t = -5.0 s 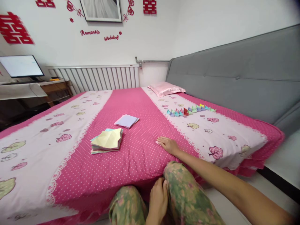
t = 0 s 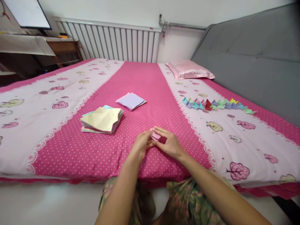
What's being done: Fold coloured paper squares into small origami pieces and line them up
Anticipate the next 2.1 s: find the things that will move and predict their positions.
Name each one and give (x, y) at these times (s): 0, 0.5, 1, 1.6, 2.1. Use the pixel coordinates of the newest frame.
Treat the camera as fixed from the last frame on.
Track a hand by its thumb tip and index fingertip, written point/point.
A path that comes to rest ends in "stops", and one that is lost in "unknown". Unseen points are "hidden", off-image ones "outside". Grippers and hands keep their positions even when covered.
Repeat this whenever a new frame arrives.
small folded pink paper: (156, 136) (144, 135) (138, 135) (149, 130) (149, 134)
left hand: (153, 130)/(156, 133) (140, 135)/(144, 132) (134, 136)/(138, 133) (150, 135)/(153, 130) (147, 132)/(153, 132)
right hand: (154, 141)/(152, 129) (148, 142)/(139, 129) (143, 139)/(137, 134) (151, 133)/(148, 131) (151, 132)/(153, 131)

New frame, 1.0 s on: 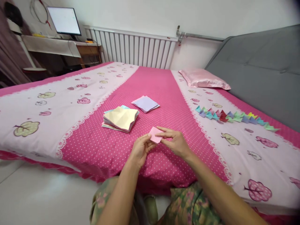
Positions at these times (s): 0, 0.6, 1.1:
small folded pink paper: (156, 135) (167, 132) (167, 134)
left hand: (151, 135)/(155, 133) (169, 136)/(171, 131) (167, 133)/(171, 133)
right hand: (160, 139)/(155, 134) (169, 134)/(166, 132) (170, 133)/(171, 132)

